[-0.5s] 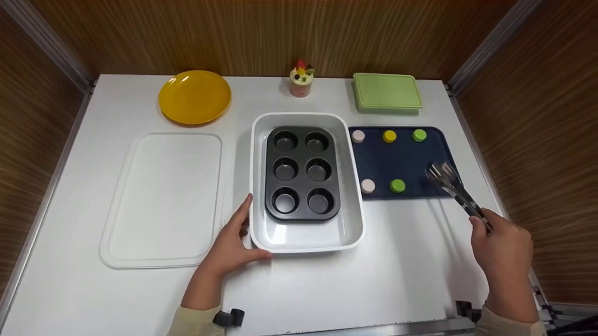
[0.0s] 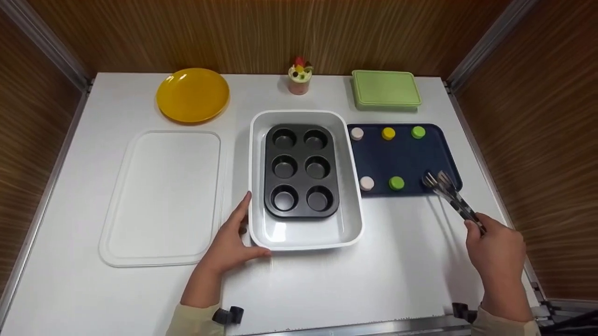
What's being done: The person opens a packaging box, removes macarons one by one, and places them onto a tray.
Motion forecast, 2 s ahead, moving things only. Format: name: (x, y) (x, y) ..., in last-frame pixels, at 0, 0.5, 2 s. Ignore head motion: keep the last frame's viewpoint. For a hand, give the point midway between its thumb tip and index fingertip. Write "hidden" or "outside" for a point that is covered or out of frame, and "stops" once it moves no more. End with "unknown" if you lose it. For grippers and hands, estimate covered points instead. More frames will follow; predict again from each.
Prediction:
metal tongs: (455, 201) (452, 203) (448, 173)
right hand: (478, 216) (476, 217) (460, 196)

